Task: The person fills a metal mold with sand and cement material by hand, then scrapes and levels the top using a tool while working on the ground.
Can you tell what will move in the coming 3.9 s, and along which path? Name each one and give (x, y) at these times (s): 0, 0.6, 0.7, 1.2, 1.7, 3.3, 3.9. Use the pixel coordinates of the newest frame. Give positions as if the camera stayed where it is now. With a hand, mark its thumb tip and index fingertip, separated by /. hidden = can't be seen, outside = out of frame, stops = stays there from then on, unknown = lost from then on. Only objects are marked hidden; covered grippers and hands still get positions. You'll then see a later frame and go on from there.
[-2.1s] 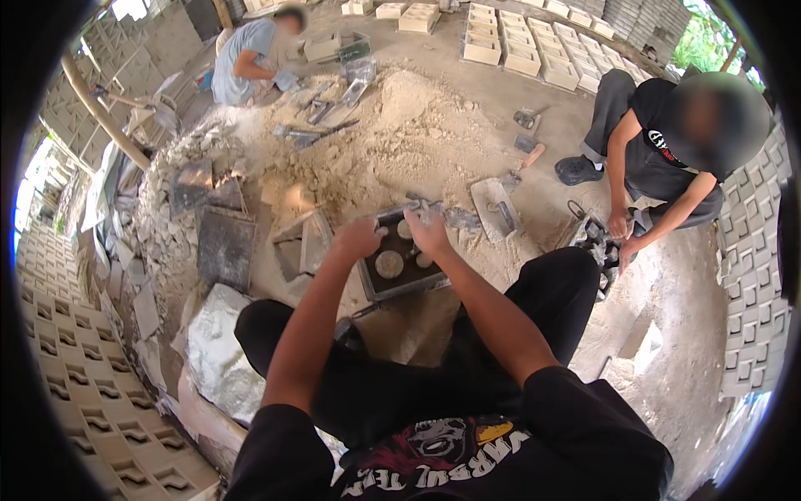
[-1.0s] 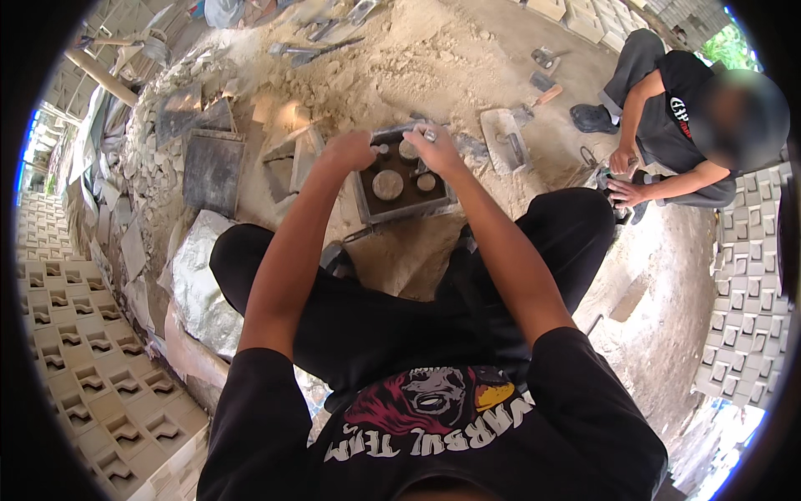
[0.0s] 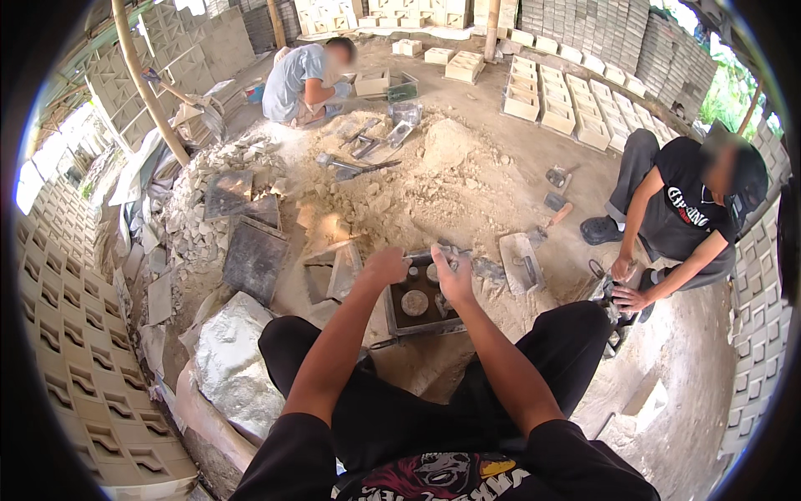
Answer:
left hand: (410, 263)/(402, 259) (411, 273)/(403, 268) (416, 278)/(410, 273) (411, 288)/(406, 282) (409, 286)/(402, 280) (407, 293)/(403, 286) (406, 294)/(405, 289)
right hand: (435, 249)/(439, 270) (432, 264)/(435, 277) (436, 263)/(440, 279) (433, 265)/(441, 281) (426, 264)/(436, 281) (437, 248)/(437, 266) (432, 263)/(431, 277)

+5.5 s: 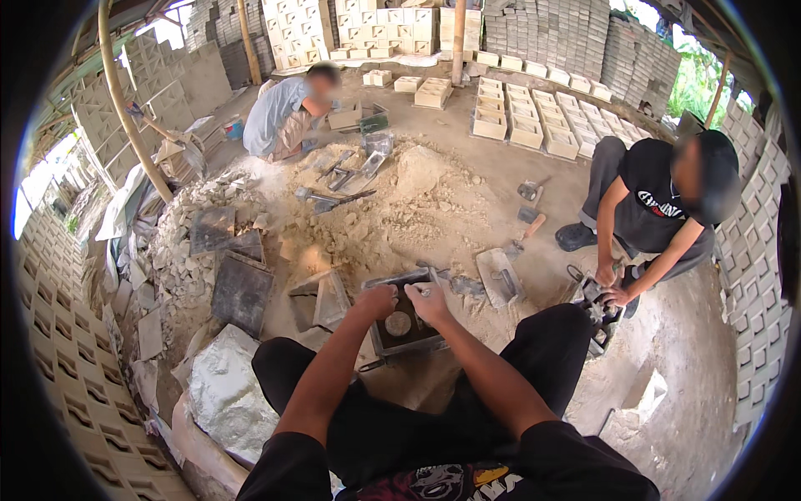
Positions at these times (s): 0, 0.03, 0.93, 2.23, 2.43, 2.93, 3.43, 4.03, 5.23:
short metal tamping rod: (422, 307) (422, 306) (426, 301) (433, 311) (443, 314) (443, 311) (442, 306) (437, 310) (449, 314)
left hand: (394, 303)/(392, 296) (396, 302)/(394, 295) (390, 300)/(390, 296) (398, 300)/(390, 293) (403, 302)/(396, 295) (403, 302)/(396, 295) (407, 302)/(404, 294) (405, 294)/(403, 285) (413, 295)/(414, 283)
right hand: (406, 286)/(413, 296) (409, 284)/(415, 294) (407, 283)/(410, 296) (425, 276)/(432, 302) (438, 273)/(445, 299) (435, 275)/(441, 299) (429, 281)/(431, 295) (422, 285)/(425, 303) (438, 286)/(441, 303)

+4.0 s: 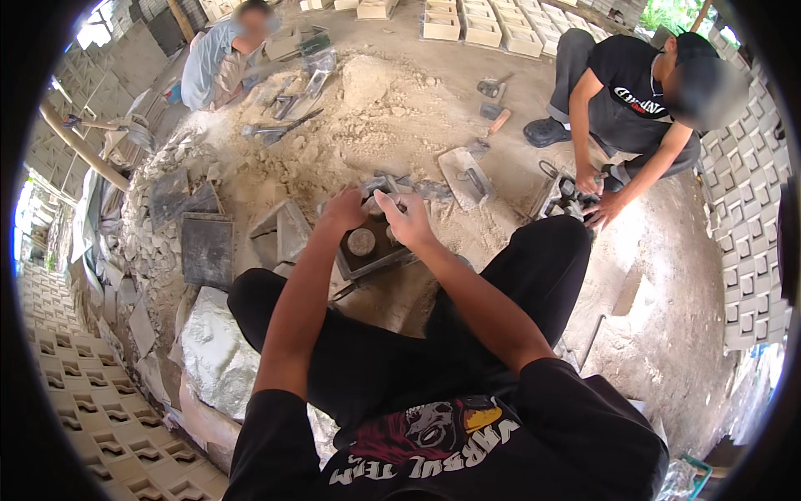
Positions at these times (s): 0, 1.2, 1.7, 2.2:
right hand: (376, 193)/(384, 213) (396, 192)/(403, 210) (390, 197)/(393, 214) (393, 189)/(402, 212)

